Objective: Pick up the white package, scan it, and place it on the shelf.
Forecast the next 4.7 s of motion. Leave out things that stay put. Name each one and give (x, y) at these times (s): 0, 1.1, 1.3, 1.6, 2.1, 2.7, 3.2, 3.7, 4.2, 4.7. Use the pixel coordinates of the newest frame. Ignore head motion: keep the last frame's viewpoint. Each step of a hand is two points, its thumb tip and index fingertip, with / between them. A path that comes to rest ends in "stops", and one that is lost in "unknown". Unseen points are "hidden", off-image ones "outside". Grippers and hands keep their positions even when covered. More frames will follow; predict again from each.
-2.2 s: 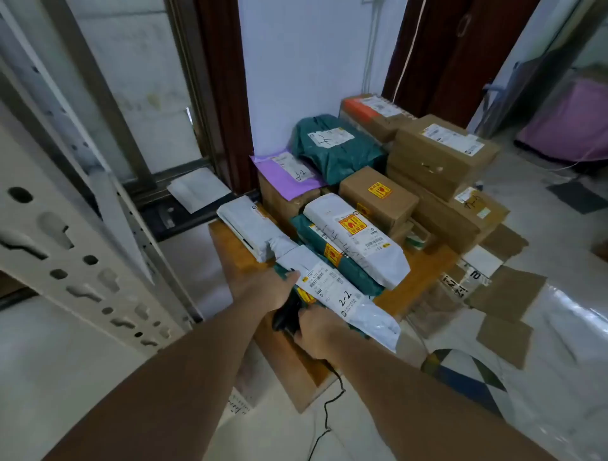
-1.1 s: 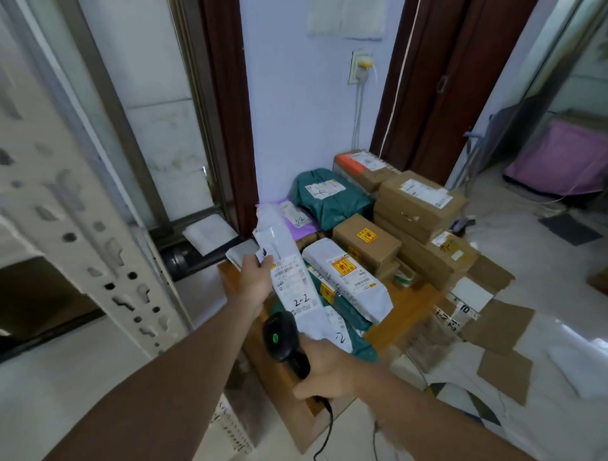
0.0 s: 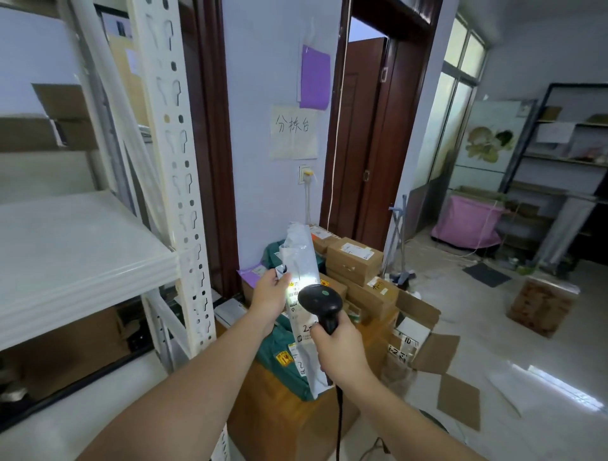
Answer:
black handheld barcode scanner: (324, 308) (320, 330) (320, 331) (338, 333) (232, 370) hidden hidden hidden hidden hidden
long white package marked 2-2: (304, 312) (297, 326) (296, 329) (307, 335) (192, 440) hidden hidden hidden hidden hidden
left hand: (287, 273)/(292, 274) (280, 287)/(284, 286) (279, 289)/(283, 289) (275, 296)/(280, 293) (117, 339)/(133, 333) unknown
right hand: (315, 326)/(315, 321) (311, 351)/(311, 344) (310, 354)/(310, 355) (330, 358)/(328, 352) (224, 419)/(222, 399) unknown

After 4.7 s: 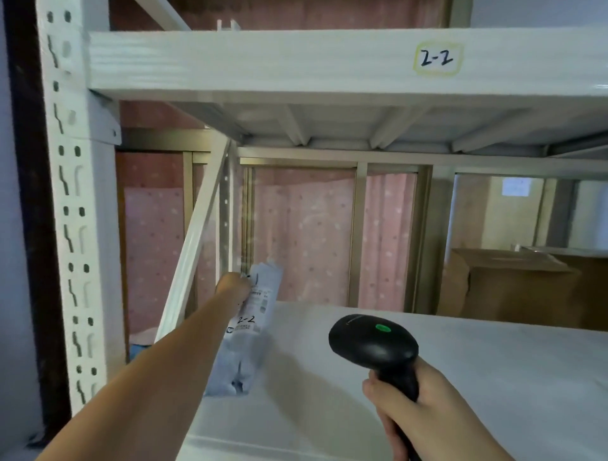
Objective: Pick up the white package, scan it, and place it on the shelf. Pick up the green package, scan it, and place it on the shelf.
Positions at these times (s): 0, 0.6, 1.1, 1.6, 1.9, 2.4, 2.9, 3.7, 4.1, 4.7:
black handheld barcode scanner: (383, 358) (404, 377) hidden hidden hidden hidden hidden outside outside outside
long white package marked 2-2: (246, 326) (266, 324) stops
left hand: (241, 280)/(241, 283) (342, 302)/(330, 287) outside unknown
right hand: (359, 382)/(365, 382) (390, 402)/(400, 413) unknown

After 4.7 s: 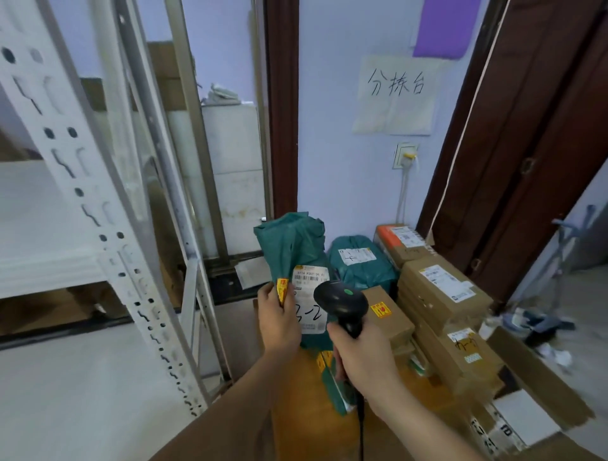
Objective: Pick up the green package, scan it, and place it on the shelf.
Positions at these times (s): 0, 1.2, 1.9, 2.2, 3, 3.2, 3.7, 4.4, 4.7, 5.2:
black handheld barcode scanner: (345, 308) (313, 358) hidden hidden hidden hidden hidden hidden hidden hidden
green package marked 3-2: (299, 278) (253, 366) hidden hidden hidden hidden hidden outside outside hidden
left hand: (287, 286)/(289, 290) (220, 364)/(225, 367) unknown
right hand: (328, 325)/(332, 339) (297, 390)/(313, 412) unknown

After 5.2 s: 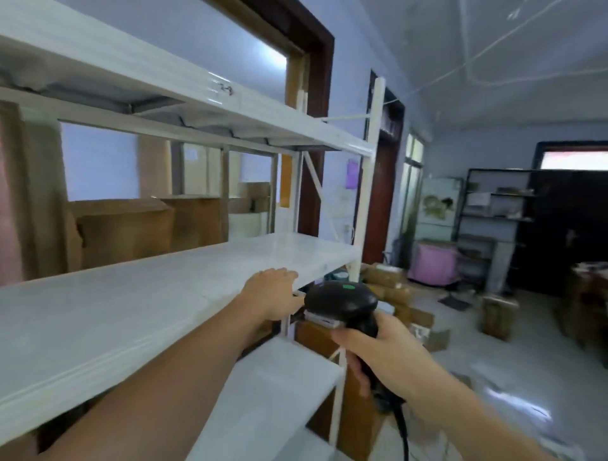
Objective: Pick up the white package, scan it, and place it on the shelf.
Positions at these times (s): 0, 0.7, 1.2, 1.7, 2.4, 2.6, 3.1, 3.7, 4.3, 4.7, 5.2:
black handheld barcode scanner: (350, 313) (445, 284) (436, 269) (412, 261) (401, 266) (403, 268) (401, 268) (401, 268) (401, 267) (404, 266) (403, 260)
white package with yellow fragile sticker: (379, 307) (379, 307) (379, 307) (379, 307) (372, 303) (371, 307) (371, 306) (369, 305) (362, 288) (371, 280) (391, 270)
left hand: (307, 293)/(299, 275) (402, 285)/(388, 273) (398, 281)/(387, 278) (382, 283)/(370, 282) (383, 295)/(366, 309) (383, 305)/(368, 316) (384, 304)/(376, 318) (379, 313)/(375, 317) (358, 288)/(349, 288) (362, 266)/(350, 266) (381, 258)/(373, 264)
right hand: (329, 331)/(338, 347) (432, 291)/(433, 295) (428, 274)/(430, 275) (408, 266)/(409, 264) (401, 271)/(403, 271) (402, 272)/(405, 272) (402, 273)/(403, 273) (401, 272)/(402, 273) (402, 272)/(402, 272) (404, 270)/(405, 271) (401, 267)/(401, 267)

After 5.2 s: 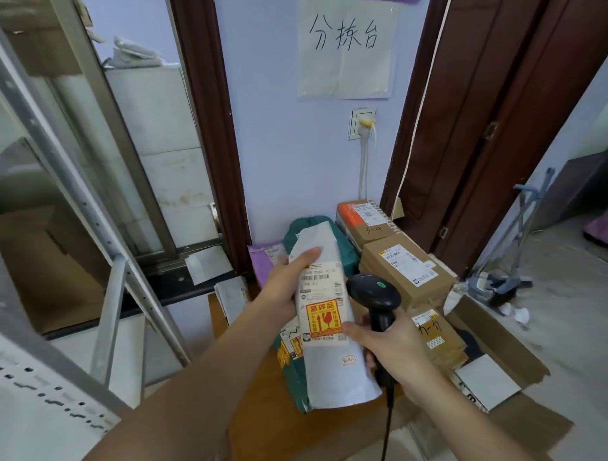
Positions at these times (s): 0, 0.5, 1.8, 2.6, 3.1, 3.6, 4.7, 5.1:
black handheld barcode scanner: (378, 301) (395, 286) (347, 301) outside hidden hidden hidden hidden
white package with yellow fragile sticker: (326, 314) (330, 288) (289, 302) outside hidden hidden hidden hidden
left hand: (323, 257)/(315, 260) (339, 290)/(338, 280) (310, 303)/(302, 280) outside unknown
right hand: (344, 328)/(357, 322) (373, 296)/(378, 306) (326, 321)/(335, 350) outside unknown

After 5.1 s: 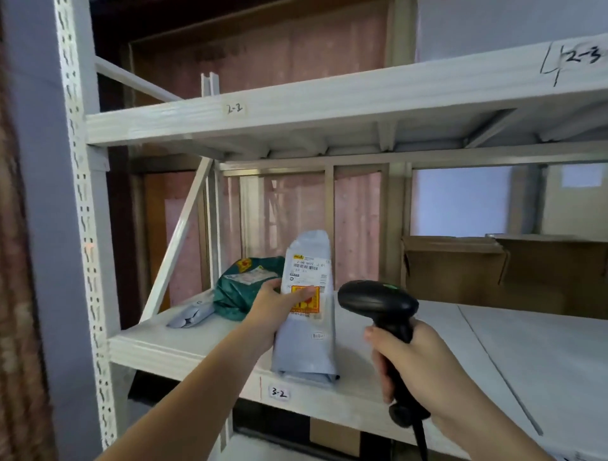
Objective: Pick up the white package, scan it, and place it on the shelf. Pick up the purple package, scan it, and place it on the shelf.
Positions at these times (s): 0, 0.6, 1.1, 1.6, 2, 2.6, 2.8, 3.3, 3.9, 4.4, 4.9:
black handheld barcode scanner: (385, 314) (361, 303) (399, 336) hidden hidden hidden hidden hidden hidden hidden hidden
white package with yellow fragile sticker: (307, 304) (291, 292) (268, 294) hidden hidden hidden hidden hidden hidden hidden hidden
left hand: (313, 294)/(301, 290) (301, 278)/(289, 261) (393, 320)/(412, 303) outside unknown
right hand: (364, 336)/(377, 360) (342, 318)/(348, 335) (377, 352)/(384, 365) unknown

